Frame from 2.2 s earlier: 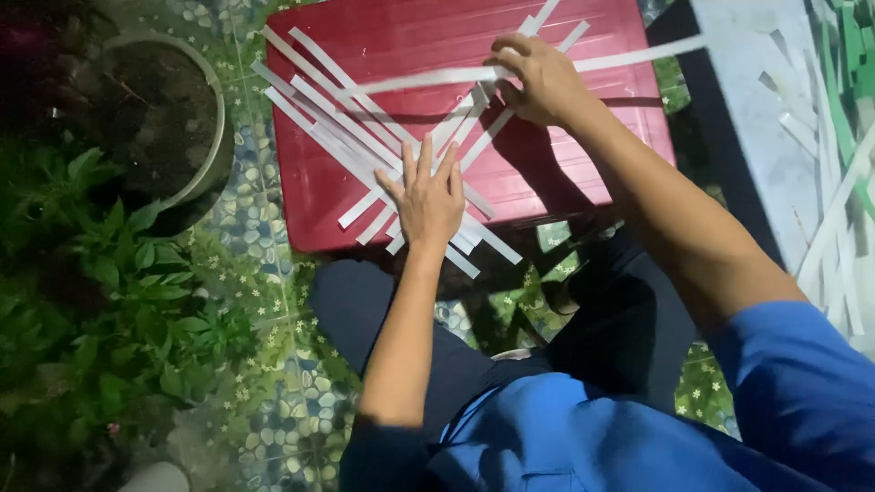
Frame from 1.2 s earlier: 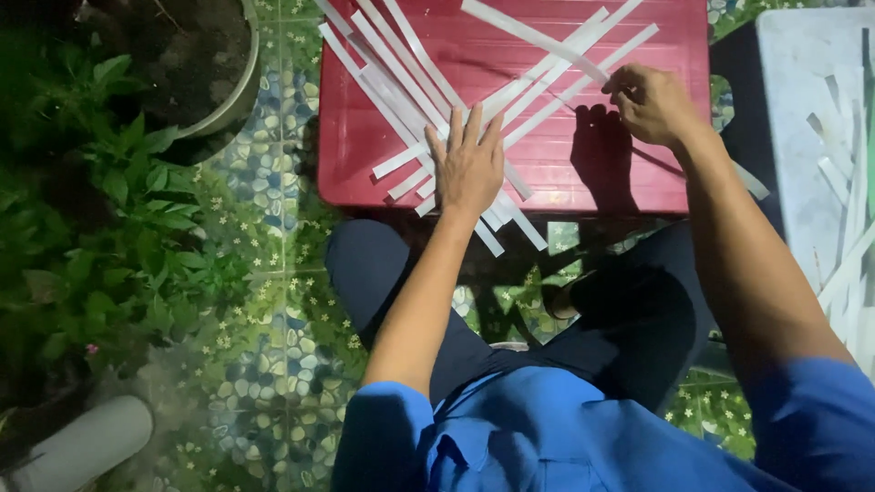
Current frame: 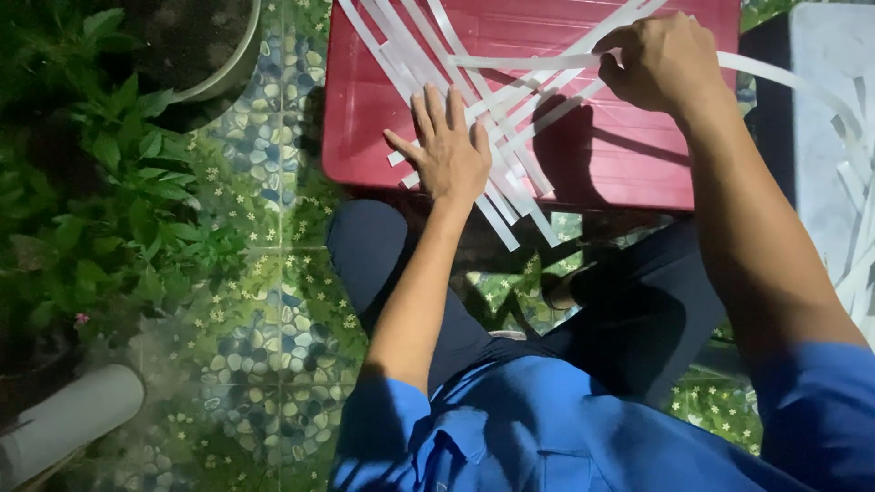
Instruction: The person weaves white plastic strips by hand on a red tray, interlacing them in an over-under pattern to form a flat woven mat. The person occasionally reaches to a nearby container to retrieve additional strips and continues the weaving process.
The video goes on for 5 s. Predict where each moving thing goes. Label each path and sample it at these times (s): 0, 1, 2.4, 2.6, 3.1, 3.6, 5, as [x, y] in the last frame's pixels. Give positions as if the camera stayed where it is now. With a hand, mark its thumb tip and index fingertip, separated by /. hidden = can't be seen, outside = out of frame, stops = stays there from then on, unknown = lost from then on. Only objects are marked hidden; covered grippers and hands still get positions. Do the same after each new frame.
long curved white plastic strip: [659, 59] [598, 39] [604, 35] [602, 33] [606, 55] [598, 48] [582, 49]
left hand: [481, 121]/[453, 86] [479, 122]/[449, 85] [476, 120]/[437, 84] [476, 121]/[437, 84] [476, 122]/[439, 86] [475, 120]/[438, 84] [474, 123]/[423, 96]
right hand: [616, 50]/[599, 44] [548, 44]/[528, 53] [540, 42]/[534, 50] [536, 41]/[532, 47] [507, 51]/[499, 50] [498, 51]/[486, 50] [489, 70]/[474, 66]

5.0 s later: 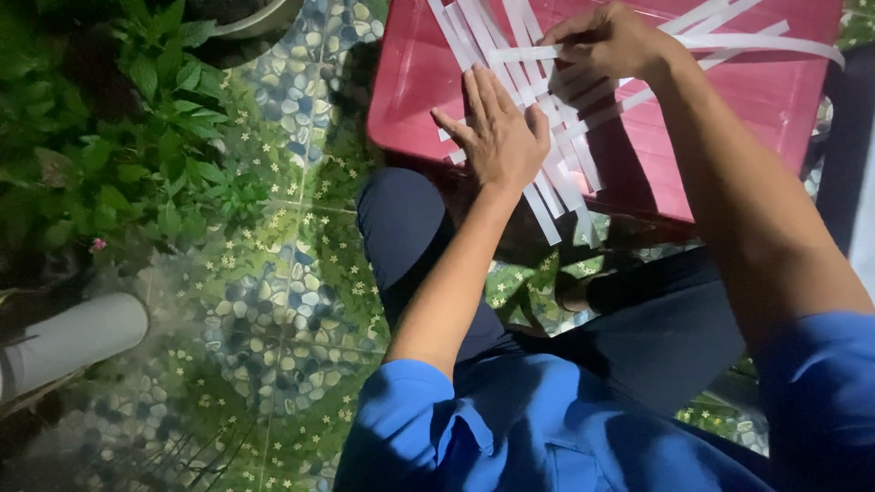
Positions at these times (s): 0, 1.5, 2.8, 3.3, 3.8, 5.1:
long curved white plastic strip: [673, 42] [669, 30] [623, 33] stops
left hand: [535, 106]/[486, 68] [467, 142]/[445, 79] [457, 132]/[453, 104] [425, 151]/[427, 92] [465, 125]/[437, 92] [474, 136]/[458, 85]
right hand: [561, 51]/[545, 44] [553, 55]/[540, 48] [467, 63]/[469, 54] unknown

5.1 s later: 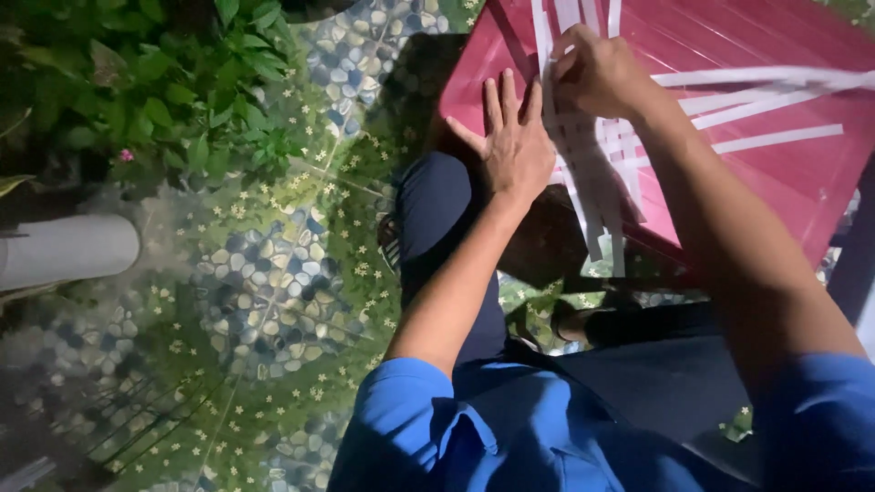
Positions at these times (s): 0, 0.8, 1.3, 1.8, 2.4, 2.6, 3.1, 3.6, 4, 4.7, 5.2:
long curved white plastic strip: [711, 77] [716, 73] [714, 76] [702, 68] [713, 78] [724, 72] [718, 67] [722, 76] [725, 73] [726, 79] [734, 81]
left hand: [537, 137]/[536, 84] [537, 133]/[535, 85] [535, 135]/[542, 77] [536, 126]/[524, 83] [577, 107]/[530, 86] [582, 114]/[536, 89] [575, 119]/[548, 108] [563, 121]/[555, 120] [551, 122]/[555, 123] [558, 107]/[557, 114] [542, 114]/[551, 105]
right hand: [562, 85]/[559, 62] [645, 82]/[636, 67] [652, 76]/[631, 83] [621, 83]/[611, 77] [609, 99]/[619, 95] [617, 97]/[622, 94] [620, 102]/[619, 91] [623, 98]/[620, 99] [627, 99]/[622, 105] [622, 99]/[622, 105] [624, 96]/[626, 100]

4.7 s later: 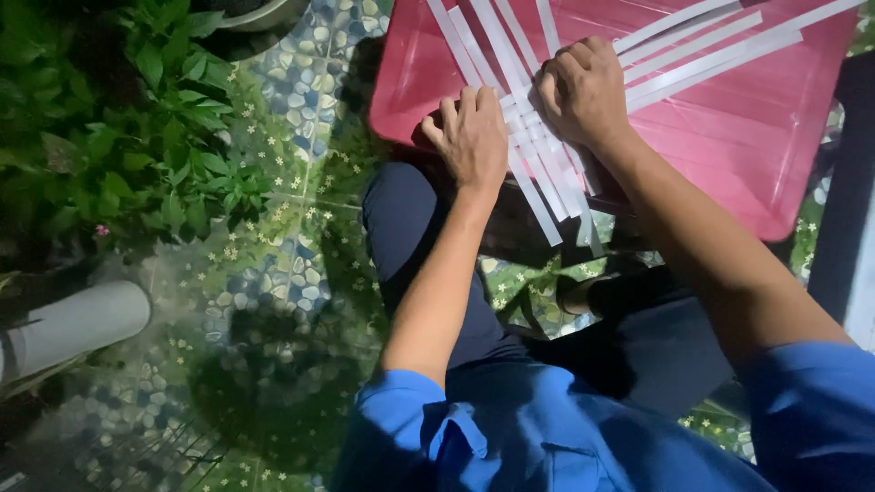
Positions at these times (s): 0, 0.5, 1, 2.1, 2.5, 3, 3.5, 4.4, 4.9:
white plastic strip: hidden hidden hidden hidden hidden hidden outside outside [836, 83]
woven mat of white strips: [526, 123] [529, 117] [558, 101] [584, 122] stops
left hand: [488, 96]/[489, 104] [475, 107]/[481, 96] [493, 103]/[486, 83] [552, 123]/[536, 79] [551, 111]/[530, 65] [361, 231]/[337, 214] [366, 223]/[330, 212] [371, 215]/[338, 198] [423, 132]/[396, 96]
right hand: [554, 73]/[555, 79] [554, 70]/[557, 73] [612, 131]/[624, 51] [596, 135]/[587, 54] [729, 101]/[773, 19] outside outside outside [841, 84]/[829, 59]

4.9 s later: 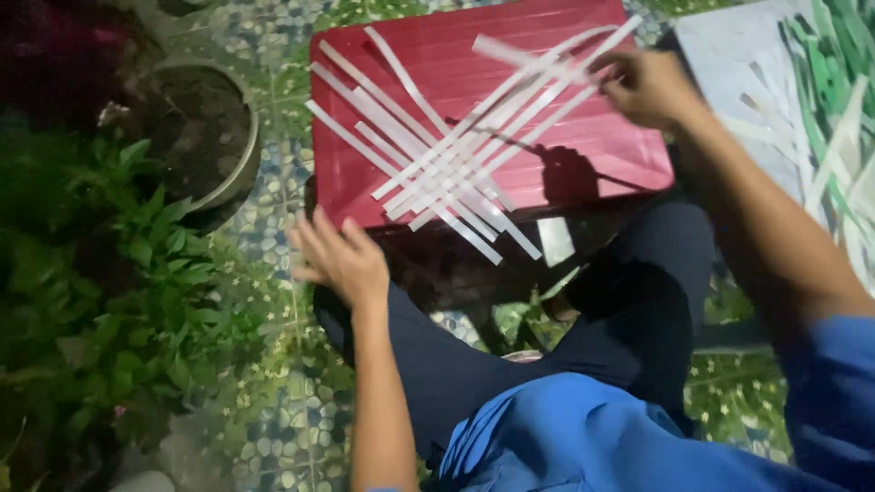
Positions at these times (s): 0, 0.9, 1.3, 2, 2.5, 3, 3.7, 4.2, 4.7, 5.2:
white plastic strip: [608, 85] [564, 74] [561, 65] [501, 63] [488, 64] [482, 56] [474, 69] [465, 65] [471, 81] [469, 81]
woven mat of white strips: [444, 171] [444, 171] [444, 171] [444, 171] [444, 171] [444, 171] [444, 171] [444, 171] [432, 157] [439, 173]
left hand: [346, 221]/[320, 205] [416, 146]/[386, 126] [413, 150]/[382, 127] [420, 139]/[394, 120] [420, 140]/[394, 123] [418, 142]/[393, 123] [417, 142]/[373, 129] [418, 141]/[387, 130] [402, 144]/[380, 137] [364, 173]/[329, 155]
right hand: [611, 84]/[595, 74] [512, 90]/[499, 90] [523, 69]/[511, 72] [448, 68]/[444, 79] [450, 74]/[438, 79] [440, 79]/[424, 83] [431, 85]/[423, 92] [425, 94]/[414, 103] [433, 103]/[421, 108] [434, 103]/[421, 109]

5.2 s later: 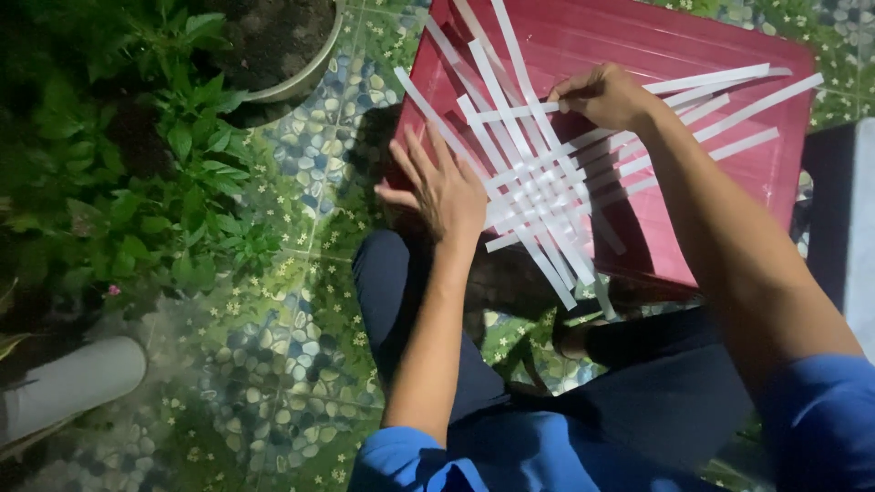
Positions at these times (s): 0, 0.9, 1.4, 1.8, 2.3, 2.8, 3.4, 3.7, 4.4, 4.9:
white plastic strip: [618, 94] [620, 89] [591, 96] [599, 121] [611, 121] [614, 124] [607, 114] stops
woven mat of white strips: [537, 184] [537, 184] [537, 184] [533, 186] [543, 172] [546, 179] [557, 179] stops
left hand: [456, 155]/[427, 121] [471, 178]/[457, 129] [467, 176]/[472, 156] [476, 172]/[474, 158] [529, 172]/[485, 142] [525, 171]/[499, 153] [516, 179]/[504, 152] stops
right hand: [564, 103]/[546, 103] [560, 103]/[543, 109] [550, 123]/[541, 121] [554, 153]/[550, 134] [564, 139]/[556, 130] [566, 139]/[560, 135] [588, 145]/[583, 137] [613, 216]/[616, 200] [611, 238]/[610, 222] [610, 252]/[604, 226]

